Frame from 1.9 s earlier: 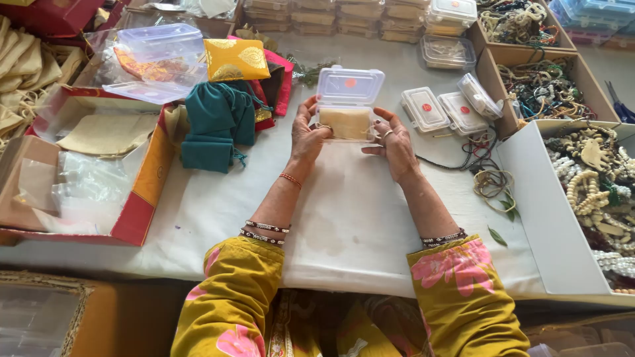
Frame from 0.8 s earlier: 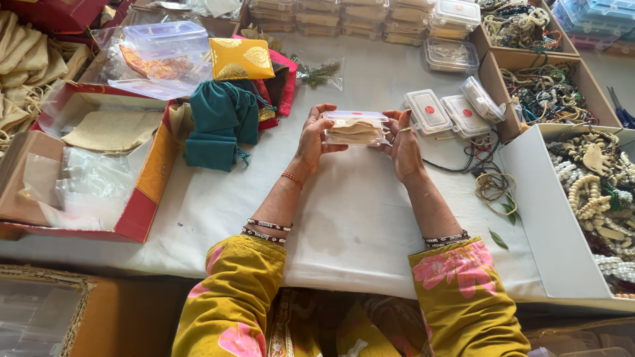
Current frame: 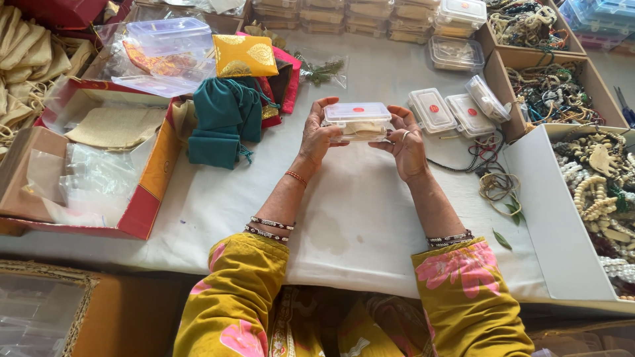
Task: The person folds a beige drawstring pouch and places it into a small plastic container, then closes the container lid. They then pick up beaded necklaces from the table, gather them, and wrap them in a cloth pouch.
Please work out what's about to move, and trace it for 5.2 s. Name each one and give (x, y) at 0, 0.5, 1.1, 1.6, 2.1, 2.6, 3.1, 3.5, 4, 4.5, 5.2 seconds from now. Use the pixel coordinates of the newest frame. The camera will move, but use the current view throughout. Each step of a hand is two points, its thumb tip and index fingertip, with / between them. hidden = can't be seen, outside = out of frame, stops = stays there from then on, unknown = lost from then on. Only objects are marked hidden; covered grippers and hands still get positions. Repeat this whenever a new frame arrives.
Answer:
clear plastic container with red sticker: (357, 122) (356, 123) (359, 118) (367, 124) (359, 135) (423, 97) (434, 93) stops
beige drawstring pouch: (117, 127) (117, 127) (117, 127) (117, 127) (117, 127) (117, 127) (117, 127) (117, 127) (117, 127) (128, 113) (123, 106)
left hand: (339, 130)/(337, 99) (334, 136)/(341, 102) (328, 112)/(340, 94) (349, 112)/(349, 100) (346, 111)/(350, 112) (349, 121)/(342, 105) (352, 129)/(351, 114) (346, 146)/(346, 126) (327, 170)/(332, 156) (138, 124)/(125, 120) (111, 106)/(110, 110)
right hand: (393, 134)/(389, 107) (381, 131)/(387, 108) (384, 125)/(385, 98) (386, 120)/(387, 113) (376, 124)/(374, 109) (423, 114)/(434, 102) (395, 118)/(402, 104) (352, 149)/(355, 130) stops

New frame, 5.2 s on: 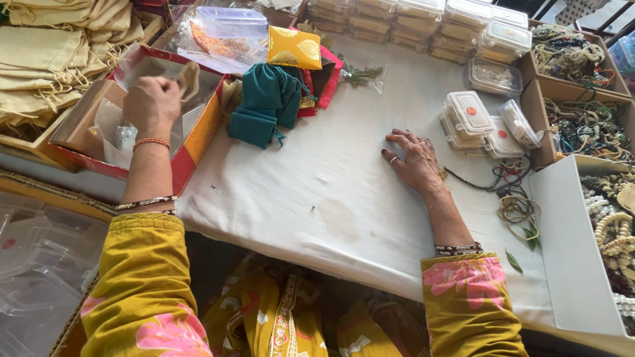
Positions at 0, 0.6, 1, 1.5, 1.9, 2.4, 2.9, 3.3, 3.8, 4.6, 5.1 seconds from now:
beige drawstring pouch: (183, 81) (347, 63) (407, 122) (398, 123) (402, 108) (397, 117) (396, 115) (392, 116) (399, 132) (381, 130) (391, 131)
left hand: (171, 81)/(169, 84) (328, 78)/(329, 78) (391, 125)/(389, 124) (394, 128)/(387, 116) (378, 129)/(392, 119) (383, 133)/(391, 115) (383, 127)/(390, 109) (376, 120)/(384, 108) (391, 135)/(395, 125) (363, 124)/(364, 130) (383, 126)/(382, 122)
right hand: (384, 153)/(388, 139) (390, 146)/(393, 137) (400, 135)/(397, 131) (401, 136)/(400, 134) (401, 133)/(403, 132) (409, 131)/(414, 129) (405, 131)/(408, 126) (406, 135)/(404, 121) (409, 133)/(407, 125) (392, 139)/(396, 126) (398, 134)/(402, 120)

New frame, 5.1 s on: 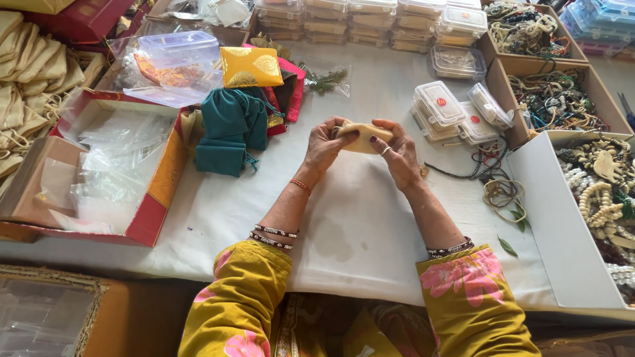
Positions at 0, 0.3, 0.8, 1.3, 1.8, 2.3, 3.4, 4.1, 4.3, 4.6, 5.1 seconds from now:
beige drawstring pouch: (364, 137) (362, 143) (305, 99) (101, 86) (296, 101) (375, 129) (356, 127) (358, 135) (356, 138) (356, 137) (353, 134)
red cord necklace: (489, 156) (489, 156) (489, 156) (489, 156) (489, 156) (489, 156) (489, 156) (489, 156) (485, 154) (480, 151) (470, 146)
left hand: (356, 131)/(354, 127) (357, 130)/(355, 126) (296, 98)/(288, 98) (57, 72)/(50, 83) (293, 101)/(281, 93) (376, 143)/(366, 139) (375, 146)/(377, 129) (366, 137)/(368, 139) (369, 151)/(372, 144) (371, 151)/(372, 147) (377, 157)/(378, 142)
right hand: (372, 138)/(374, 123) (369, 141)/(368, 135) (371, 142)/(371, 135) (371, 147)/(370, 142) (376, 143)/(375, 138) (381, 139)/(380, 130) (379, 139)/(373, 135) (380, 143)/(380, 137) (449, 137)/(448, 137) (462, 142)/(473, 126) (463, 156)/(467, 145)

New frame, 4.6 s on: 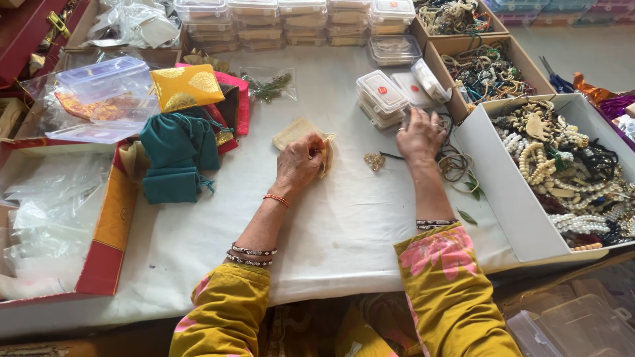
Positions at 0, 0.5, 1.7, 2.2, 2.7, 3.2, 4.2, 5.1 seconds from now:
beige drawstring pouch: (302, 139) (298, 136) (291, 122) (287, 121) (286, 120) (290, 122) (304, 117) (282, 129)
red cord necklace: (425, 131) (415, 128) (345, 145) (332, 132) (318, 157) (330, 149) (317, 132) hidden
cream beaded necklace: (374, 161) (374, 161) (357, 166) (356, 158) (355, 136) (356, 158) hidden (351, 144)
left hand: (319, 150)/(320, 146) (326, 155)/(325, 140) (302, 138)/(298, 119) (301, 136)/(298, 113) (297, 136)/(297, 113) (301, 139)/(302, 118) (312, 134)/(301, 113) (305, 140)/(309, 133)
right hand: (406, 126)/(414, 109) (410, 139)/(411, 128) (348, 157)/(344, 145) (343, 131)/(340, 120) (321, 157)/(314, 142) (327, 146)/(322, 139) (325, 136)/(334, 109) (360, 121)/(358, 117)

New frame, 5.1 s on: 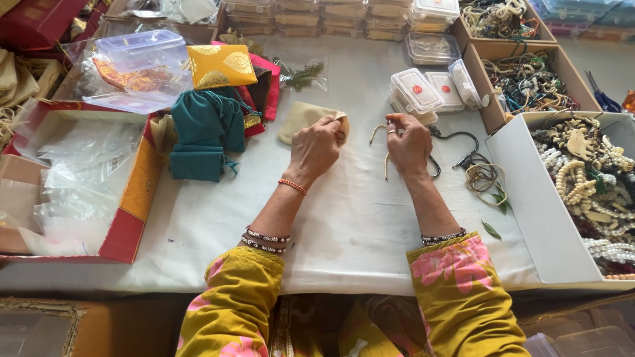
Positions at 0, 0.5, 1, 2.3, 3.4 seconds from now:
beige drawstring pouch: (312, 121) (347, 132) (375, 128) (337, 129) (344, 137)
cream beaded necklace: (380, 144) (375, 139) (389, 161) (391, 141) (391, 141)
left hand: (333, 134)/(338, 128) (337, 133)/(349, 127) (357, 132)/(353, 119) (315, 117)/(324, 113) (340, 137)/(327, 125)
right hand: (391, 121)/(390, 117) (355, 140)/(358, 125) (389, 118)/(395, 121) (337, 158)/(341, 124) (341, 145)/(346, 129)

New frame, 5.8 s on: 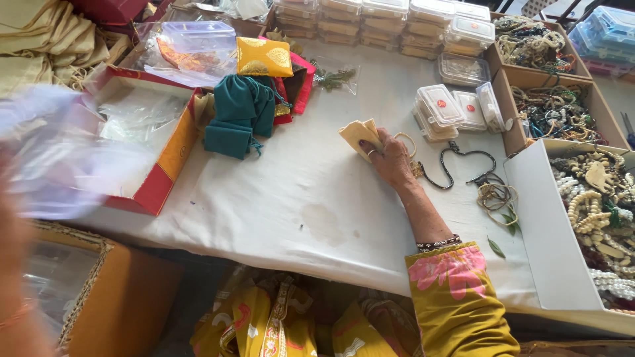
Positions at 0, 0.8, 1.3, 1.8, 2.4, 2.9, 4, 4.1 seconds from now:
beige drawstring pouch: (361, 138) (387, 124) (390, 132) (398, 122) (413, 114) (355, 141) (358, 129) (357, 126)
clear hinged plastic container: hidden (352, 132) (340, 106) (366, 120) (361, 124) (365, 122) (359, 118) (358, 115)
right hand: (361, 144)/(369, 133) (387, 128)/(395, 122) (395, 133)/(408, 112) (384, 130)/(388, 119) (411, 128)/(425, 103) (372, 156)/(357, 144) (394, 129)/(395, 120) (393, 128)/(391, 119)

